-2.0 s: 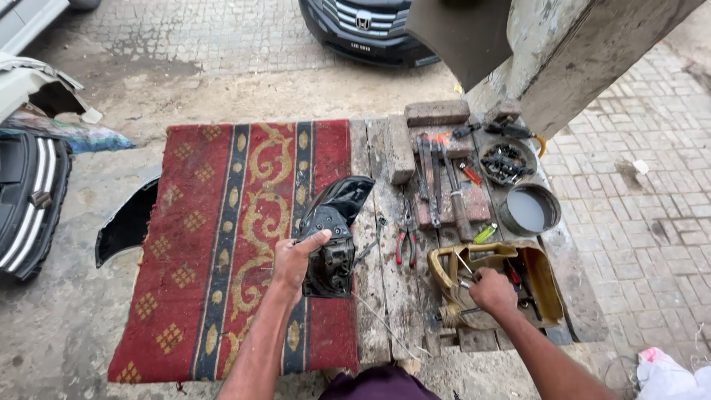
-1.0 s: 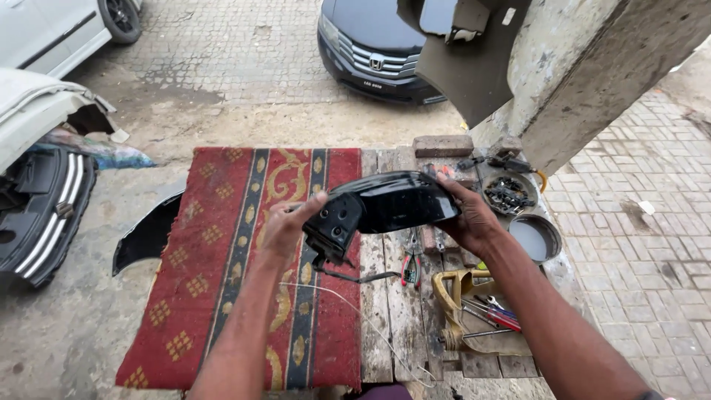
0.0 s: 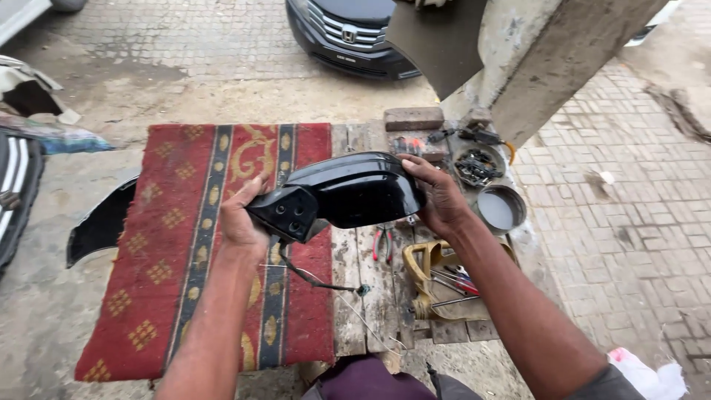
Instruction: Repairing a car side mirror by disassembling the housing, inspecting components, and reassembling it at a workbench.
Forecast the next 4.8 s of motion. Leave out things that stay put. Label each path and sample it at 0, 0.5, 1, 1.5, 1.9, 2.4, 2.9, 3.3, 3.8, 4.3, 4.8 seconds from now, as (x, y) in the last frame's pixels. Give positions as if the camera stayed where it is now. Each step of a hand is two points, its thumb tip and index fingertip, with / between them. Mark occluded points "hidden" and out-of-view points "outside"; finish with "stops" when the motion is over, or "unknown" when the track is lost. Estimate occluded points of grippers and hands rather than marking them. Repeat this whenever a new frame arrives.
black car side mirror: (339, 196) (347, 204) (339, 202) (340, 203) (342, 205) (343, 233) (350, 246) (367, 237) (348, 233) stops
left hand: (260, 181)/(266, 172) (271, 203)/(265, 164) (284, 218)/(274, 184) (286, 218)/(270, 179) (290, 209)/(273, 191) (293, 188)/(286, 191) (314, 183)/(308, 186) (307, 183)/(297, 182) (309, 201)/(330, 207) (308, 199)/(326, 205) (305, 210)/(320, 214)
right hand: (406, 164)/(399, 157) (406, 163)/(397, 177) (399, 180)/(404, 158) (403, 169)/(400, 195) (401, 171)/(407, 169) (376, 185)/(378, 194) (325, 180)/(334, 173) (346, 169)/(355, 169) (350, 124)/(354, 152) (349, 130)/(370, 131) (373, 201)/(385, 195)

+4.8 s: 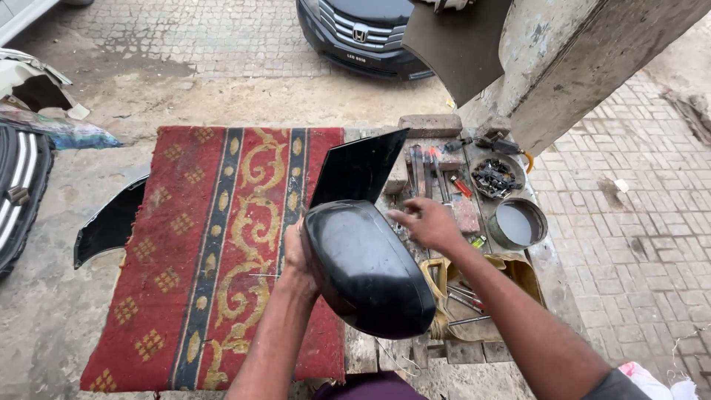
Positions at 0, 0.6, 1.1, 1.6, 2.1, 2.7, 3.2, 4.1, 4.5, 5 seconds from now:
black car side mirror: (363, 247) (342, 260) (334, 236) (338, 234) (338, 237) (342, 239) stops
long iron rod with wooden handle: (443, 189) (452, 201) (467, 193) (412, 220) (405, 227) (414, 226) (410, 231) (411, 228) (408, 232) (409, 236)
left hand: (315, 222)/(330, 227) (306, 257)/(320, 260) (316, 240)/(329, 244) (315, 247)/(329, 251) (312, 248)/(325, 253) stops
right hand: (386, 217)/(399, 209) (439, 224)/(451, 215) (449, 203)/(456, 202) (415, 233)/(427, 214) (412, 238)/(424, 218) (417, 237)/(431, 218) (416, 243)/(427, 225) (416, 240)/(430, 222) (412, 244)/(427, 226) (412, 245)/(425, 228)

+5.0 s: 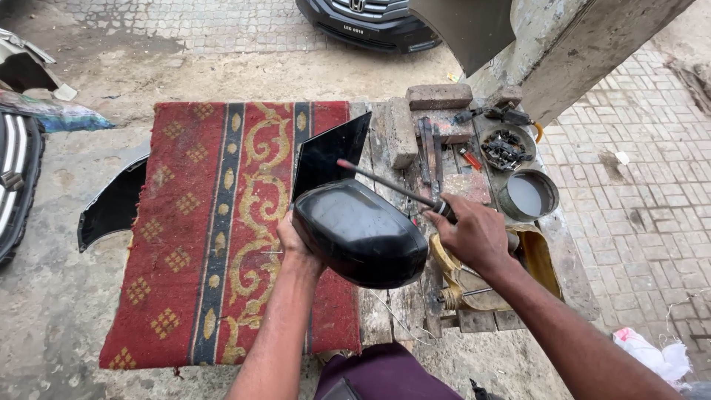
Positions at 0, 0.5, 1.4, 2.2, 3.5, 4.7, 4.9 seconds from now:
black car side mirror: (354, 217) (355, 219) (357, 218) (356, 220) (328, 221) stops
right hand: (429, 215)/(441, 198) (431, 211)/(442, 193) (436, 210)/(446, 193) (432, 217)/(443, 198) (423, 226)/(437, 205) (430, 228)/(441, 208) (435, 229)/(449, 208)

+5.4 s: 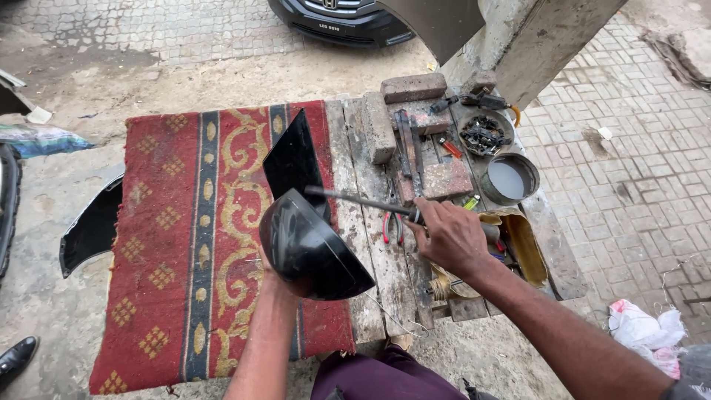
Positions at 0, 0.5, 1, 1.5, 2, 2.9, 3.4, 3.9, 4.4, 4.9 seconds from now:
long iron rod with wooden handle: (403, 210) (409, 208) (412, 209) (411, 205) (419, 198) (420, 195) (423, 188) (369, 237) (374, 238) (397, 209)
left hand: (304, 229)/(316, 232) (303, 230)/(313, 233) (293, 218)/(304, 221) (288, 232)/(299, 234) (292, 231)/(303, 233) (297, 230)/(308, 232) (295, 229)/(305, 232) (295, 231)/(305, 234) (294, 234)/(304, 236) (298, 230)/(308, 232)
right hand: (410, 225)/(419, 202) (415, 222)/(423, 198) (414, 223)/(424, 198) (417, 219)/(424, 194) (427, 210)/(429, 186) (425, 209)/(433, 188) (418, 204)/(431, 188) (375, 233)/(376, 263) (384, 241)/(386, 262) (401, 224)/(400, 201)

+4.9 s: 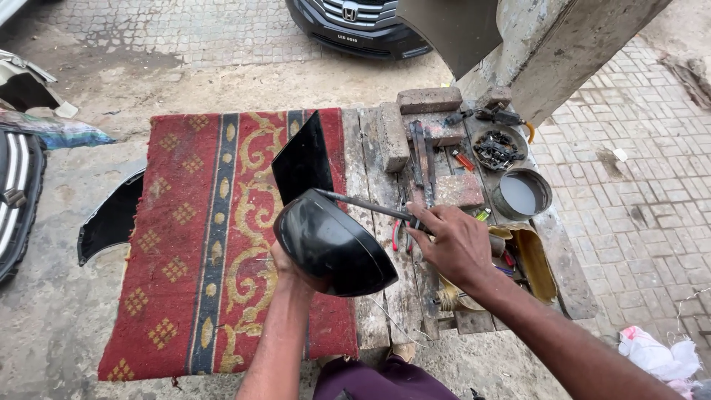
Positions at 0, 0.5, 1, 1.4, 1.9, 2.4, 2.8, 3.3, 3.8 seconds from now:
black car side mirror: (327, 224) (326, 228) (328, 228) (326, 230) (332, 231) (336, 233) (350, 234) stops
long iron rod with wooden handle: (409, 218) (413, 211) (421, 207) (418, 214) (417, 217) (412, 213) (419, 208) (426, 204) (430, 206)
left hand: (309, 234)/(319, 236) (306, 237)/(315, 239) (306, 238)/(315, 240) (304, 237)/(313, 240) (299, 225)/(308, 227) (296, 237)/(305, 239) (296, 236)/(305, 238) (293, 237)/(302, 239) (290, 240)/(300, 242)
right hand: (413, 233)/(412, 211) (418, 227)/(418, 206) (425, 220)/(424, 201) (425, 226)/(419, 209) (420, 228)/(418, 211) (415, 224)/(413, 207) (422, 220)/(423, 201) (428, 218)/(433, 199) (432, 219)/(435, 200)

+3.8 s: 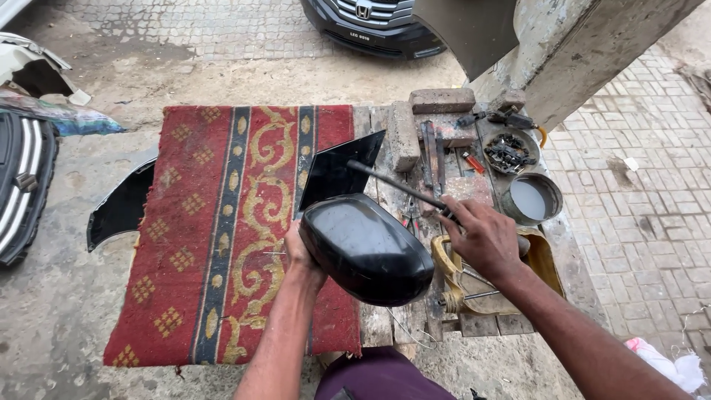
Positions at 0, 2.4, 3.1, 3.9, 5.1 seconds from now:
black car side mirror: (361, 233) (366, 235) (367, 233) (362, 231) (340, 226)
long iron rod with wooden handle: (441, 207) (428, 208) (433, 214) (438, 221) (461, 192)
left hand: (298, 235)/(307, 238) (310, 217)/(319, 221) (308, 229)/(315, 232) (311, 232)/(318, 235) (318, 230)/(324, 235)
right hand: (442, 220)/(446, 201) (425, 220)/(432, 201) (432, 226)/(438, 208) (439, 231)/(442, 214) (459, 200)/(466, 194)

